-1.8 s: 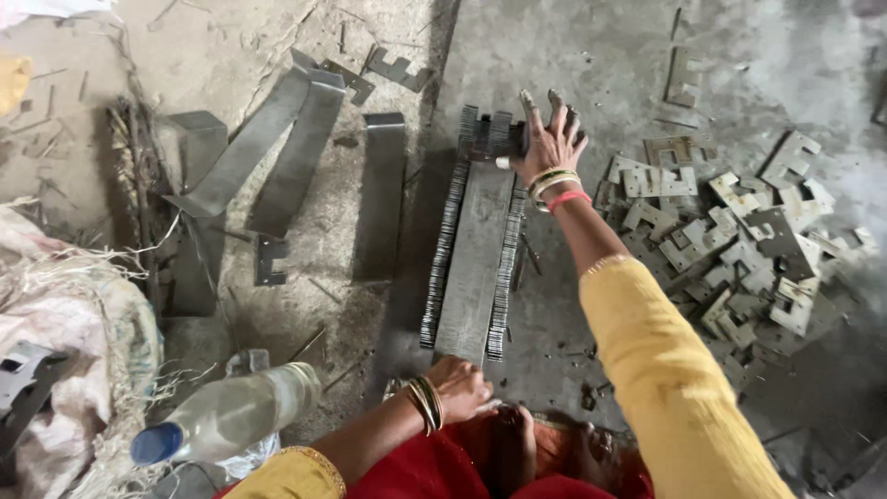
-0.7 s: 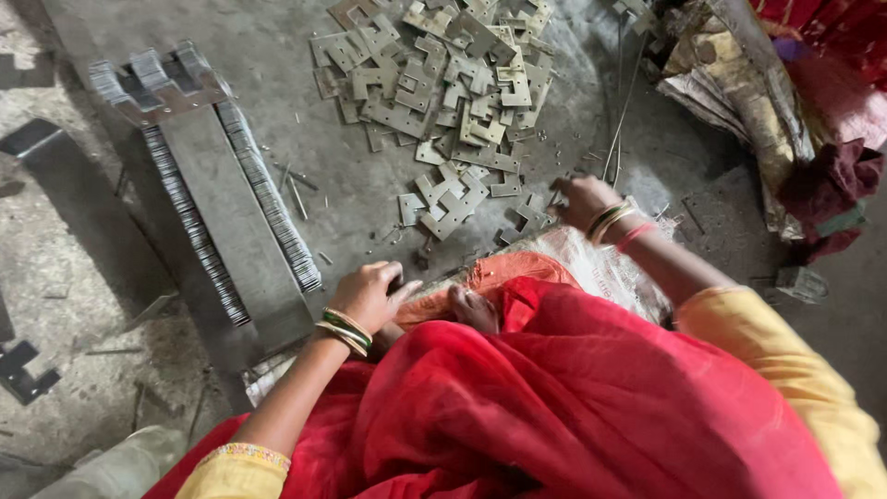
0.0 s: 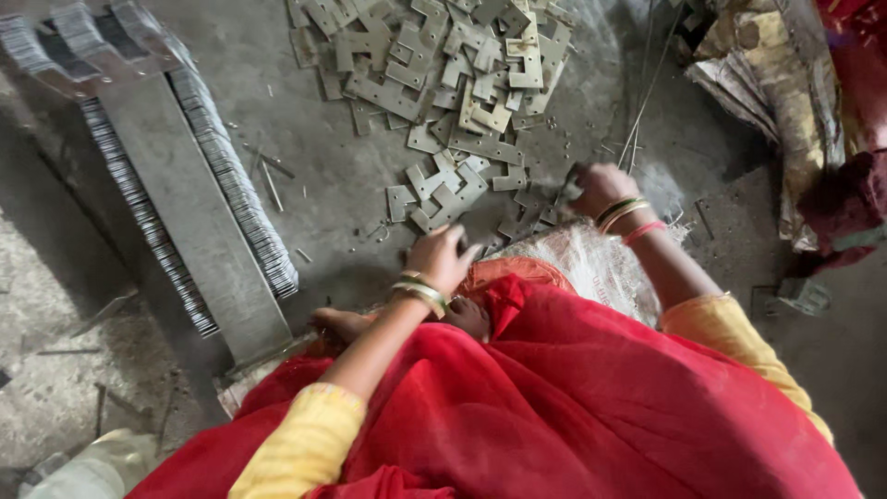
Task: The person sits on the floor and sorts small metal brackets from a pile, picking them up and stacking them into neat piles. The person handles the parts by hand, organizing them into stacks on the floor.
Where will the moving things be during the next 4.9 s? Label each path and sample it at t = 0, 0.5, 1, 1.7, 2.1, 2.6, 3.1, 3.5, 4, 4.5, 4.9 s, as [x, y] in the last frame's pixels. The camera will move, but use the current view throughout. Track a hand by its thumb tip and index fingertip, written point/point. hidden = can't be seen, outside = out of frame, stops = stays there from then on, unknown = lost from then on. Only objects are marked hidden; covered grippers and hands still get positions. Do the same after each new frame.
stack of E-shaped metal plates: hidden [511, 207] [445, 223] [364, 237] [365, 229] [347, 241] [339, 247] [346, 241] [358, 249] stops
left hand: [478, 247]/[460, 244] [509, 212]/[493, 195] [435, 186]/[444, 187] [348, 232]/[361, 223] [328, 219]/[372, 211] [345, 237]/[345, 220] [286, 238]/[339, 227] [309, 229]/[358, 221] [344, 235]/[351, 217] [324, 231]/[366, 228] [333, 230]/[358, 222]
right hand: [569, 203]/[577, 181] [577, 157]/[584, 150] [498, 161]/[488, 126] [513, 77]/[516, 60] [510, 139]/[509, 111] [454, 119]/[454, 91] [462, 162]/[465, 121] [498, 166]/[509, 132] [476, 174]/[481, 142] [480, 136]/[508, 111] [485, 135]/[493, 114]

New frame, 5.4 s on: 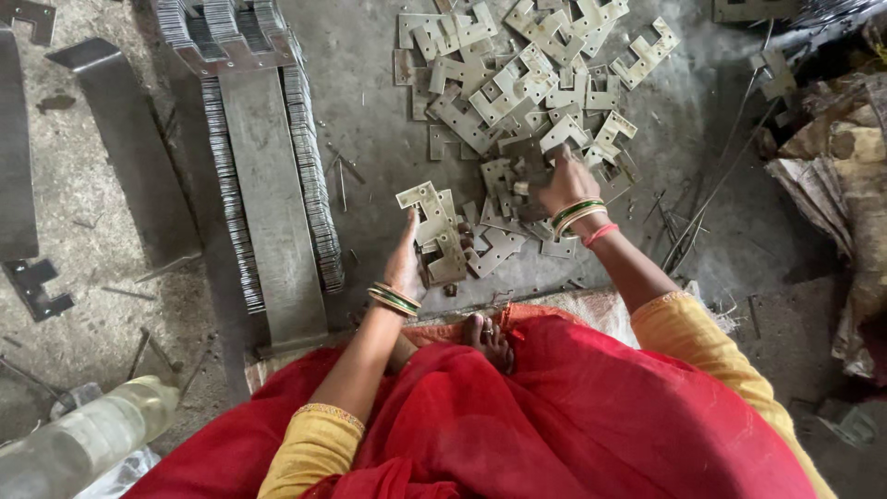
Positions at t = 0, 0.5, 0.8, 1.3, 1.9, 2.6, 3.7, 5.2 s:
stack of E-shaped metal plates: [435, 234] [441, 240] [439, 240] [444, 241] [440, 257] [444, 254] [435, 246] [437, 243]
left hand: [410, 210]/[453, 220] [401, 210]/[449, 218] [402, 212]/[453, 224] [398, 206]/[448, 211] [398, 210]/[449, 231] [411, 218]/[455, 220] [393, 209]/[452, 216] [408, 213]/[434, 215]
right hand: [531, 184]/[554, 157] [549, 175]/[520, 153] [571, 139]/[547, 132] [522, 186]/[541, 139] [528, 214]/[508, 187] [534, 210]/[537, 176] [537, 217]/[520, 184] [556, 213]/[533, 193]

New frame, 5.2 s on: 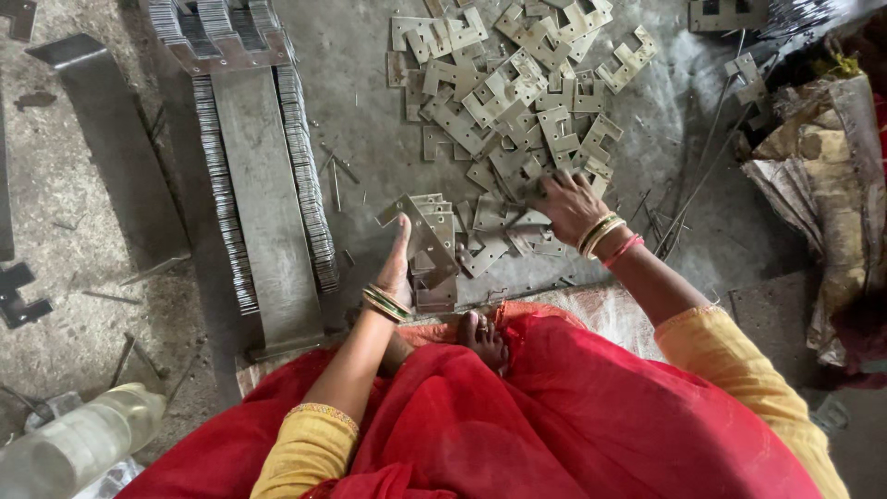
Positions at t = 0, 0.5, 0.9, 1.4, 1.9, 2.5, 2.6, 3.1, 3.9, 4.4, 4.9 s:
stack of E-shaped metal plates: [430, 249] [434, 250] [420, 259] [423, 257] [407, 260] [405, 256] [401, 254] [384, 249] [375, 240] [401, 252] [435, 247]
shiny E-shaped metal plate: hidden hidden hidden hidden [453, 246] [453, 246] [453, 246] [453, 246] [446, 250] [468, 212] [552, 228]
left hand: [400, 220]/[425, 222] [406, 232]/[420, 232] [391, 231]/[423, 235] [384, 228]/[411, 220] [367, 229]/[413, 229] [374, 227]/[392, 223] [356, 225]/[392, 220] [343, 229]/[382, 224] [341, 223]/[383, 215] [377, 235]/[404, 235] [408, 226]/[443, 222]
right hand: [546, 218]/[522, 199] [503, 225]/[506, 198] [513, 236]/[504, 205] [507, 244]/[479, 219] [493, 229]/[482, 211] [480, 241]/[475, 229] [477, 244]/[470, 226] [486, 217]/[487, 207] [457, 262]/[463, 254] [481, 217]/[484, 180] [594, 186]/[615, 178]

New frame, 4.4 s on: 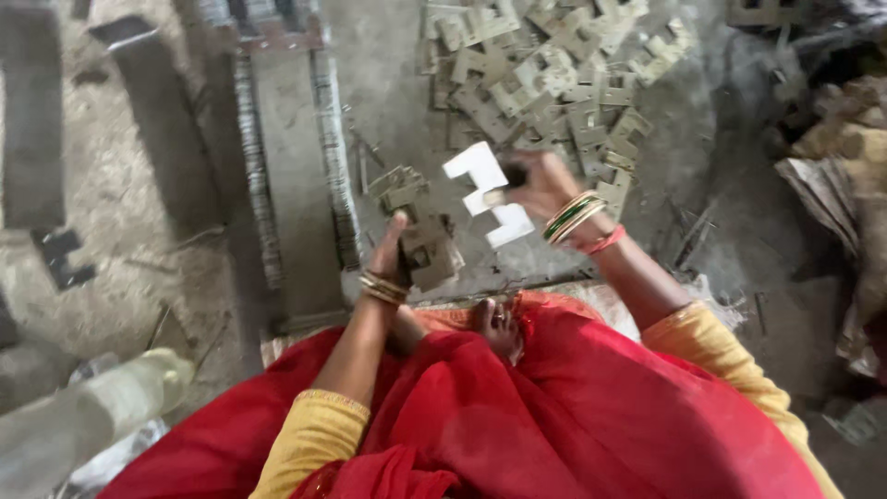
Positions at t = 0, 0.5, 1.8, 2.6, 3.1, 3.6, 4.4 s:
stack of E-shaped metal plates: [420, 231] [453, 226] [468, 224] [480, 224] [479, 219] [463, 211] [467, 230]
shiny E-shaped metal plate: [488, 194] [572, 215] stops
left hand: [397, 213]/[424, 216] [428, 204]/[463, 203] [434, 206]/[461, 209] [445, 202]/[473, 207] [474, 217]/[486, 219] [459, 205]/[466, 198] [444, 215]/[465, 216]
right hand: [500, 199]/[505, 162] [618, 176]/[640, 168] [589, 153]/[601, 123] [526, 198]/[522, 171] [503, 224]/[505, 199] [528, 231]/[525, 218] [609, 148]/[634, 145]

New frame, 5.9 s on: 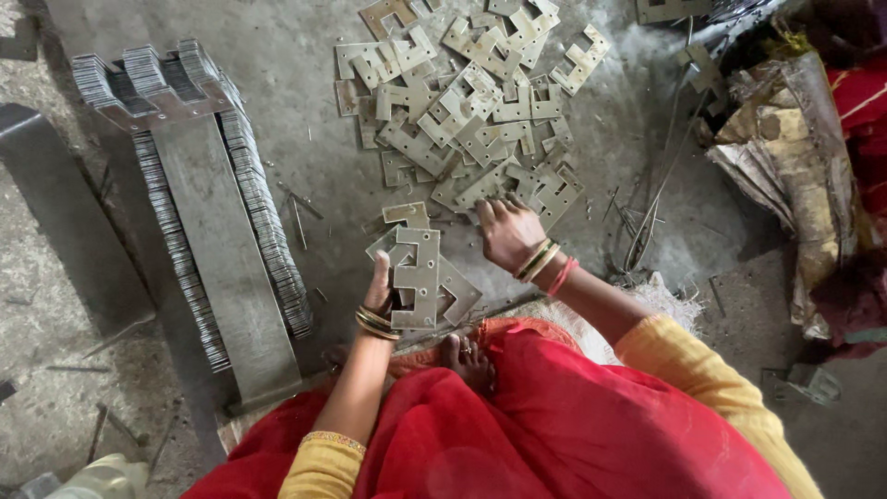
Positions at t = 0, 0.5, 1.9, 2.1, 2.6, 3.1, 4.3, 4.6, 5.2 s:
stack of E-shaped metal plates: [419, 270] [425, 274] [419, 264] [418, 263] [427, 268] [425, 268] [399, 259] [319, 264] [198, 260]
left hand: [379, 252]/[418, 251] [382, 256]/[423, 250] [380, 256]/[411, 242] [378, 253]/[413, 240] [389, 253]/[421, 245] [380, 253]/[423, 246] [362, 263]/[393, 237] [291, 268]/[304, 227] [213, 295]/[193, 245]
right hand: [486, 226]/[476, 202] [531, 215]/[490, 194] [537, 203]/[519, 184] [558, 223]/[535, 203] [522, 219]/[497, 201] [586, 200]/[580, 182] [437, 259]/[421, 211] [331, 268]/[320, 200] [211, 290]/[206, 196]

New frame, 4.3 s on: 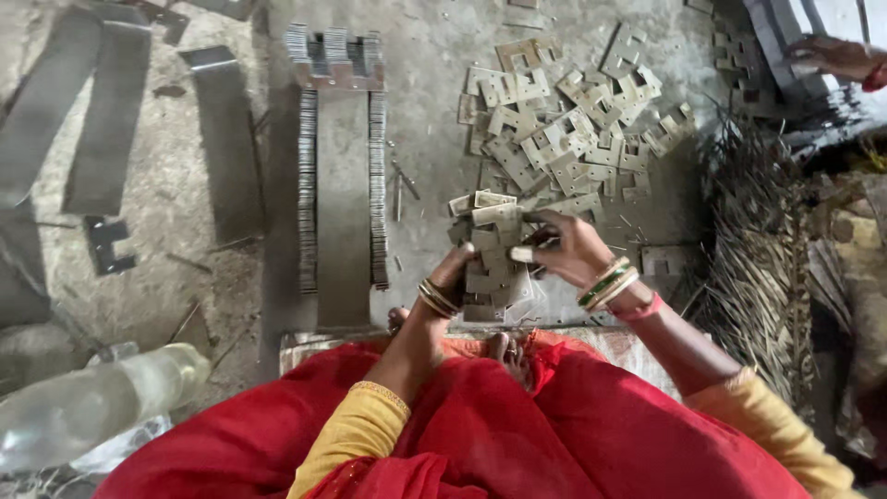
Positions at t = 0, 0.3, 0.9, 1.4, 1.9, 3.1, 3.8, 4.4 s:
stack of E-shaped metal plates: [495, 254] [425, 245] [319, 213] [307, 217] [309, 209] [307, 117] [315, 137] [338, 199]
left hand: [467, 245]/[493, 237] [426, 222]/[439, 198] [350, 231]/[345, 192] [334, 188]/[317, 176] [258, 164]/[310, 159] [356, 213]/[309, 189] [371, 266]/[338, 246] [380, 223]/[348, 201]
right hand: [533, 258]/[530, 216] [460, 229]/[462, 179] [354, 225]/[388, 149] [354, 231]/[372, 165] [347, 227]/[382, 160] [347, 149]/[340, 86] [354, 164]/[339, 132] [338, 162]/[318, 116]

